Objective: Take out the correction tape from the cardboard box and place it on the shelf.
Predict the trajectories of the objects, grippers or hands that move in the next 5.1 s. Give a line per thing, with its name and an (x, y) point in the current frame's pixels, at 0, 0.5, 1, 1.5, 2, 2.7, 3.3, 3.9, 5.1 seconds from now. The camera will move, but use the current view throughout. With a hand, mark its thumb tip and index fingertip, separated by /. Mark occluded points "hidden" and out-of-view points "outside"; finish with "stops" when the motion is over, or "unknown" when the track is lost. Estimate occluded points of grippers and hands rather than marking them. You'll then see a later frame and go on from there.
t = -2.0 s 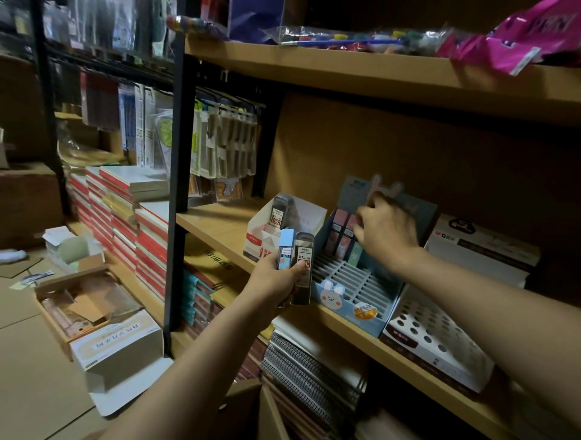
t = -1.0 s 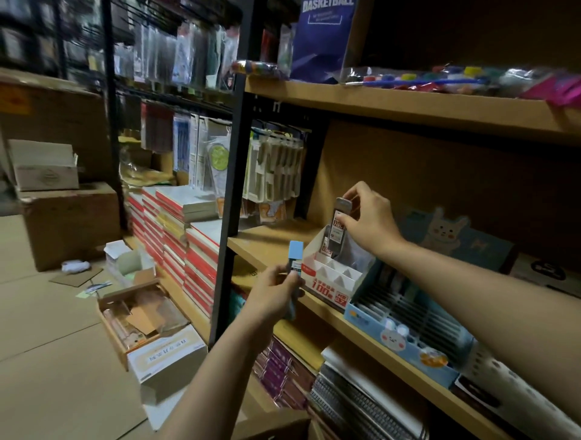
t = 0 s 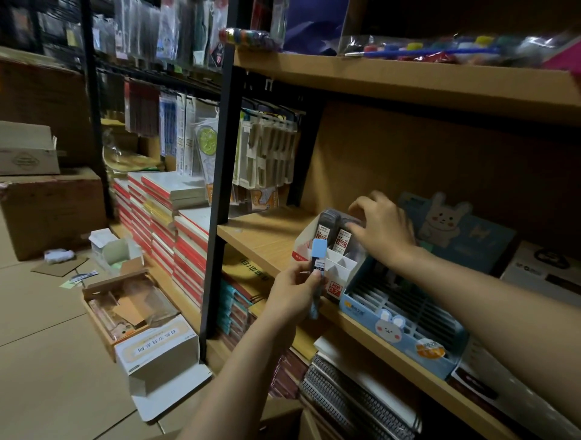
blue refill case: (318, 269) (430, 260) (439, 265) (448, 276) (446, 283) stops
left hand: (317, 270)/(323, 263) (402, 296)/(397, 274) (421, 366)/(423, 321) (419, 364)/(420, 321) (416, 365)/(422, 323) outside outside outside outside
right hand: (346, 220)/(351, 210) (433, 246)/(440, 228) (441, 249)/(453, 232) (448, 262)/(459, 252) (447, 269)/(456, 256) outside outside outside outside

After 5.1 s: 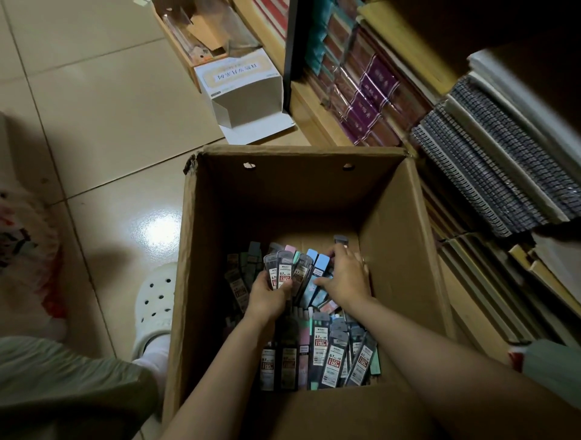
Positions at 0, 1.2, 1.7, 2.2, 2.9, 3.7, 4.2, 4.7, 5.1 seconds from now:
black labelled refill case: (285, 277) hidden outside outside outside hidden outside outside outside

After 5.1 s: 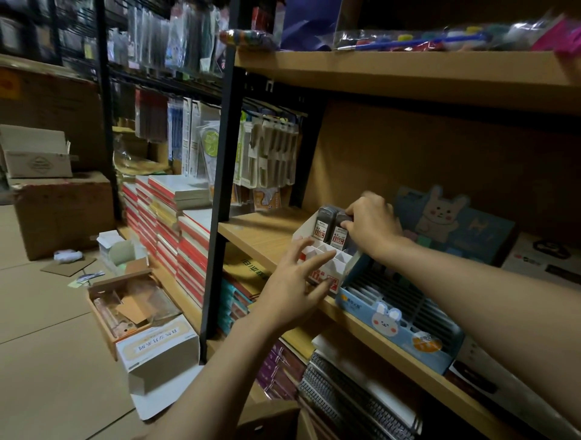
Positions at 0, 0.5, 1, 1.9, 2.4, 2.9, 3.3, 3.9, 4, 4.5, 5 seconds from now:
left hand: (332, 280)/(336, 246) (333, 298)/(339, 247) outside outside outside outside outside outside outside outside outside
right hand: (342, 220)/(348, 215) (361, 221)/(362, 203) outside outside outside outside outside outside outside outside outside

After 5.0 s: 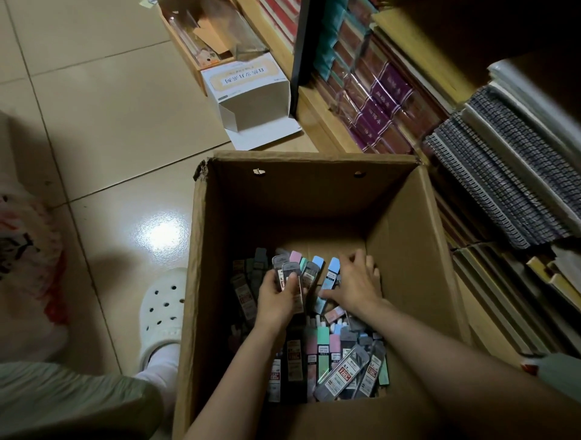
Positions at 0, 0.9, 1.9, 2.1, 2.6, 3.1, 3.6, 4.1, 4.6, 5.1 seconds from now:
black labelled refill case: (283, 283) (520, 99) outside outside outside hidden outside outside outside outside
black labelled refill case: (294, 287) (541, 97) outside outside outside hidden hidden outside outside outside
blue refill case: (328, 284) outside hidden hidden hidden outside outside stops
left hand: (292, 272)/(294, 269) (562, 97)/outside unknown
right hand: (318, 289)/(337, 253) outside unknown

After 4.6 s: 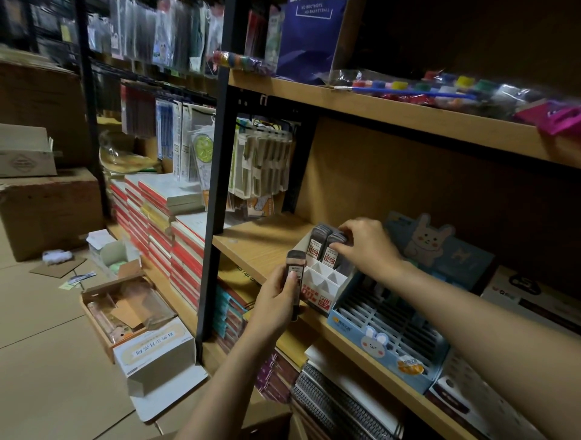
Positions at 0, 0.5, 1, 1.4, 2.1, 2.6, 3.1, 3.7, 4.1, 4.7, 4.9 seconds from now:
black labelled refill case: (294, 277) (297, 275) (293, 272) (322, 279) (352, 255) (353, 260) stops
left hand: (296, 271)/(306, 262) (300, 269)/(309, 263) (295, 267)/(306, 261) (322, 270)/(332, 264) (333, 311)/(338, 276) (330, 317)/(339, 277) outside outside outside outside outside
right hand: (331, 245)/(338, 231) (329, 241)/(335, 230) (332, 238)/(338, 233) (324, 256)/(321, 242) (357, 236)/(357, 234) (359, 238)/(359, 231) outside outside outside outside outside

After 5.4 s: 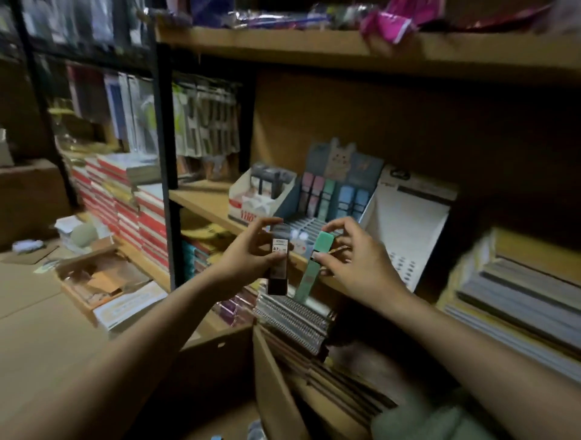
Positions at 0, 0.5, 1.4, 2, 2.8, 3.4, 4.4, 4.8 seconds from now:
green refill case: (313, 267) (350, 183) (332, 200) stops
black labelled refill case: (279, 260) (282, 221) (284, 240) (284, 242) (287, 230) (287, 162) (281, 189) (281, 189)
left hand: (285, 256)/(286, 223) (286, 212)/(281, 185) (285, 229)/(282, 206) (287, 231)/(283, 207) (291, 222)/(291, 207) (267, 208)/(262, 194) (264, 230)/(262, 198) (215, 348)/(214, 346)
right hand: (313, 254)/(322, 233) (352, 172)/(361, 155) (335, 185)/(340, 176) (334, 182)/(338, 166) (339, 228)/(338, 212) (293, 138)/(295, 133) (283, 179)/(288, 165) (245, 344)/(239, 336)

